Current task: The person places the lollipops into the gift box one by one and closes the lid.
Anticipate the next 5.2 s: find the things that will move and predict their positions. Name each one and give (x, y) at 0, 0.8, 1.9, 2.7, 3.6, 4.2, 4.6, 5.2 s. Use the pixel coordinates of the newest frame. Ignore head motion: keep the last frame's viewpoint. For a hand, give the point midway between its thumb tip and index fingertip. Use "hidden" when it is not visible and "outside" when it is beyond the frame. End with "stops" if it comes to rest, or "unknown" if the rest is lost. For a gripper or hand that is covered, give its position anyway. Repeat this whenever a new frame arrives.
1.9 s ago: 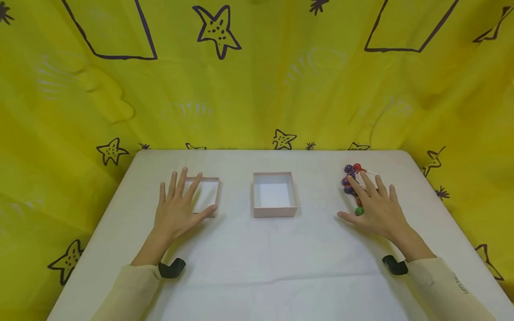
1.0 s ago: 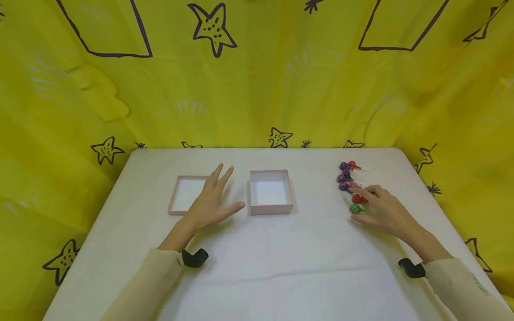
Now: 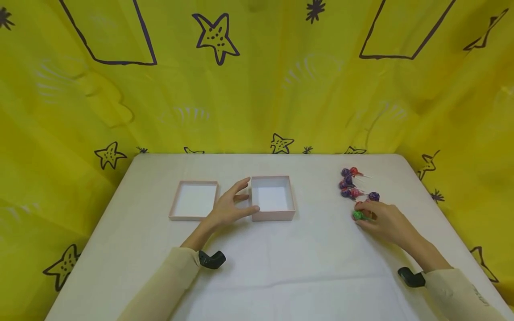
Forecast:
green lollipop: (357, 215) (361, 212) (320, 183) (285, 177) (263, 196) (260, 205) stops
right hand: (360, 218) (363, 217) (322, 187) (288, 180) (267, 200) (264, 209) stops

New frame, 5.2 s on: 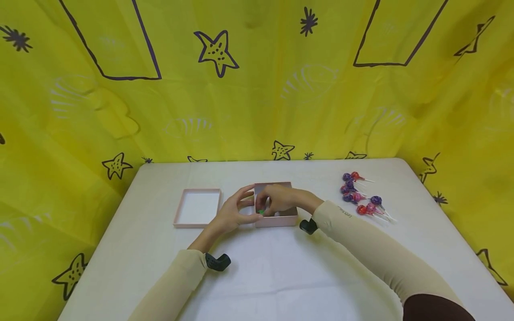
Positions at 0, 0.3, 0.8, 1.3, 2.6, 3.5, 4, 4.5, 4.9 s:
red lollipop: (361, 210) (361, 210) (361, 210) (361, 210) (361, 210) (360, 209) (361, 209) (362, 200) (358, 187)
right hand: (265, 216) (268, 211) (280, 196) (305, 186) (362, 208) (363, 214) (363, 213) (366, 204) (362, 191)

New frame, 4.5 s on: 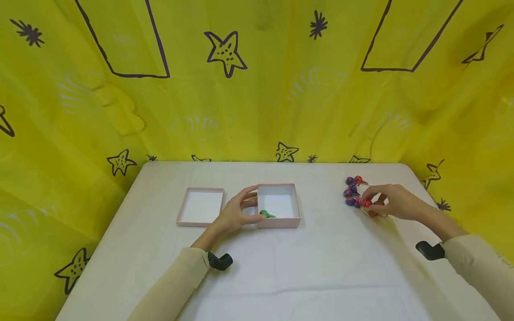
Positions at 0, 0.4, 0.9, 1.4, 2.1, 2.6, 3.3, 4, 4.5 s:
red lollipop: (366, 203) (362, 191) (350, 178) (327, 171) (290, 176) (272, 188) (265, 204) stops
right hand: (370, 208) (366, 194) (353, 181) (331, 175) (293, 179) (276, 190) (268, 207) stops

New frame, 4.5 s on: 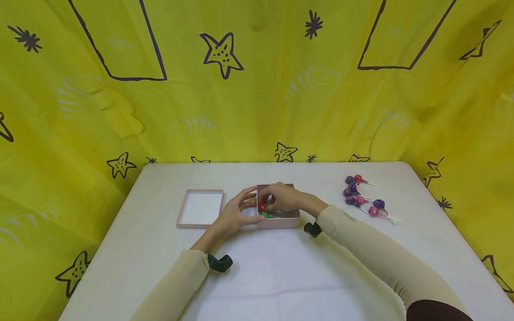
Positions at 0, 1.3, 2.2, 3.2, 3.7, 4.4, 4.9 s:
right hand: (266, 209) (291, 191) (341, 186) (381, 202) (381, 206) stops

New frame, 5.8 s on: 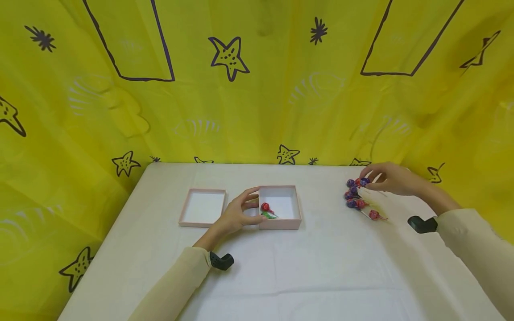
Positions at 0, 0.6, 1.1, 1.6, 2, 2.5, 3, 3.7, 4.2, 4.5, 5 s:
purple lollipop: (364, 182) (326, 168) (297, 170) (277, 180) (269, 190) (268, 197) (267, 199) (264, 204) stops
right hand: (367, 185) (330, 170) (302, 172) (281, 183) (274, 192) (270, 198) (270, 200) (267, 205) (268, 205) (272, 204) (279, 199)

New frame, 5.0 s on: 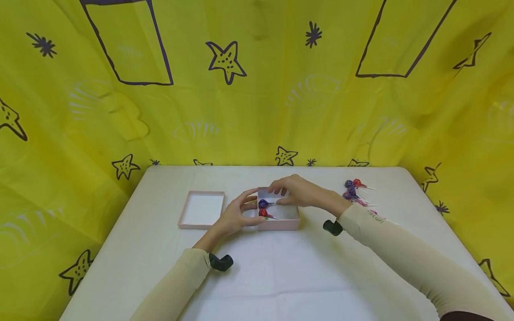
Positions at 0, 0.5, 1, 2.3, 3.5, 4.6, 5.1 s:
red lollipop: (357, 183) (357, 183) (357, 183) (357, 183) (357, 181) (360, 175) (357, 167)
right hand: (277, 200) (288, 194) (315, 186) (355, 178) (360, 184) (363, 179) (360, 172)

